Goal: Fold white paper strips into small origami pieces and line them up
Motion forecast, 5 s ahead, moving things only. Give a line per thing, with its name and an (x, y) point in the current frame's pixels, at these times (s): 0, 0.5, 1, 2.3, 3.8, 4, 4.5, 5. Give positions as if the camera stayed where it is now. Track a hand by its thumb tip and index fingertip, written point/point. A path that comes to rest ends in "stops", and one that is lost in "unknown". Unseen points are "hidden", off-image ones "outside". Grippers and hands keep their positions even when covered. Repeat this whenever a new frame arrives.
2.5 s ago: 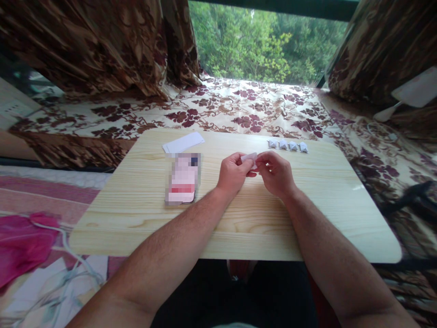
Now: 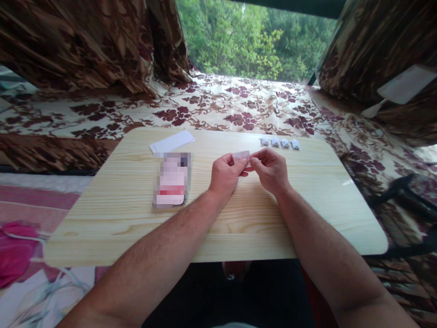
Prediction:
left hand: (250, 157)/(247, 159) (252, 158)/(247, 159) (252, 157)/(246, 158) (251, 159)/(249, 162) (249, 160)/(246, 165) (248, 160)/(246, 166) (249, 160)/(245, 168) (246, 159)/(242, 167)

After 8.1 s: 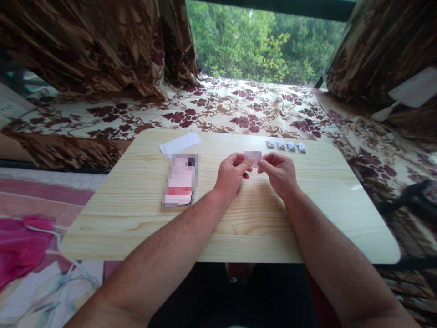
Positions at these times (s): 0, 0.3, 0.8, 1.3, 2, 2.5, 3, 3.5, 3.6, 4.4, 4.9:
left hand: (256, 160)/(248, 164) (254, 158)/(248, 162) (257, 163)/(253, 168) (256, 162)/(252, 166) (254, 160)/(242, 151) (257, 160)/(248, 157) (255, 161)/(247, 159) (255, 161)/(251, 168) stops
right hand: (258, 162)/(260, 165) (256, 163)/(258, 165) (256, 166)/(259, 167) (253, 167)/(260, 171) (260, 157)/(263, 157) (254, 162)/(258, 161) (253, 164)/(254, 164) (256, 163)/(258, 164) (256, 162)/(258, 165) (258, 166)/(254, 166) (257, 167)/(251, 167)

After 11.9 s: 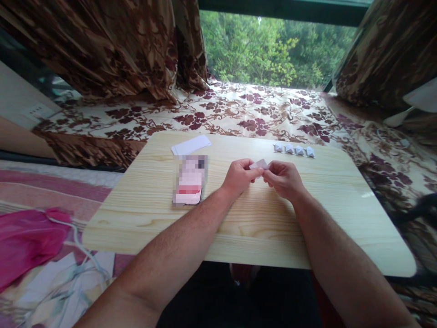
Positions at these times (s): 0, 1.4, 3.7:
left hand: (264, 170)/(259, 174) (262, 169)/(258, 169) (257, 163)/(251, 162)
right hand: (261, 172)/(267, 180) (258, 173)/(263, 178) (304, 159)/(280, 170)

